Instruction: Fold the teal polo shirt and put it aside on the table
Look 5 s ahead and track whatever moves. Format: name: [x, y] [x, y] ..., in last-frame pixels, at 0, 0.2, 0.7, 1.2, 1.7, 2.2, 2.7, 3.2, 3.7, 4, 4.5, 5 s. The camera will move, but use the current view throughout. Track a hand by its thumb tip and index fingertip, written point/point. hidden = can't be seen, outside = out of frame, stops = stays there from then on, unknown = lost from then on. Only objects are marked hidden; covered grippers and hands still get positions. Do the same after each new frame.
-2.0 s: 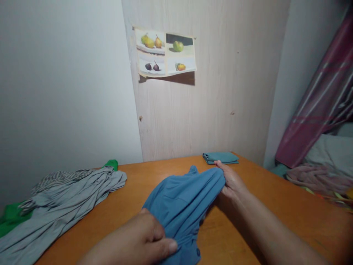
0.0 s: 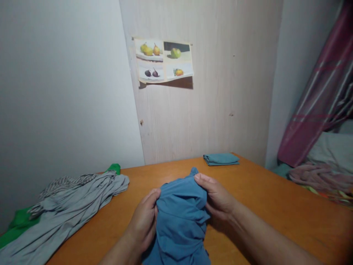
teal-blue polo shirt: [180, 219] [179, 218] [180, 217] [177, 217] [178, 215] [181, 215] [181, 215] [186, 217] [187, 221] [187, 221] [189, 220] [193, 221]
right hand: [196, 178]/[195, 184] [197, 187]/[194, 180] [197, 193]/[191, 173] [190, 196]/[187, 187] [183, 208]/[182, 209] [196, 178]/[196, 183] [194, 182]/[195, 189] [197, 183]/[197, 187] [223, 159]/[224, 160] [178, 218]/[181, 223] [167, 229]/[174, 223] [194, 228]/[186, 198]

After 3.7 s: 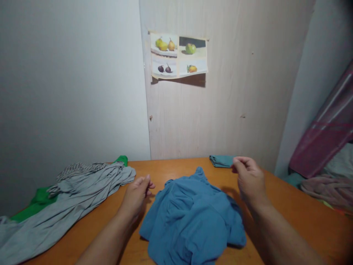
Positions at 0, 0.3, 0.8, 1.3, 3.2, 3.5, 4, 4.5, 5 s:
teal-blue polo shirt: [193, 219] [193, 219] [193, 217] [197, 218] [198, 217] [205, 222] [198, 233] [198, 227] [201, 226]
left hand: [154, 176]/[153, 186] [164, 191]/[156, 201] [163, 187]/[160, 191] [174, 197]/[173, 197] [174, 193]/[167, 189] [166, 193]/[159, 196] [165, 227]/[163, 218] [156, 232]/[155, 238] [151, 212]/[150, 217]
right hand: [233, 161]/[234, 162] [183, 214]/[185, 219] [171, 223]/[177, 218] [197, 226]/[191, 196] [237, 216]/[243, 215] [246, 196]/[243, 201] outside/[233, 227] outside/[239, 245] [253, 213]/[256, 228]

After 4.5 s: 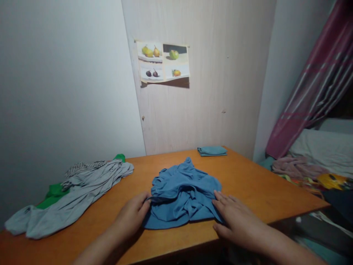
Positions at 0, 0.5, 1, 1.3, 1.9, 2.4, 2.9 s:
teal-blue polo shirt: [184, 195] [184, 193] [184, 198] [183, 187] [168, 143] [145, 150] [150, 182]
left hand: [154, 202]/[153, 206] [150, 188]/[149, 193] [155, 204]/[152, 200] [146, 185]/[145, 190] [126, 107]/[141, 113] [114, 80]/[103, 47] [134, 144]/[133, 125]
right hand: [220, 228]/[213, 205] [221, 182]/[224, 192] [214, 200]/[215, 195] [215, 173]/[215, 177] [204, 111]/[205, 102] [212, 79]/[230, 33] [202, 132]/[201, 134]

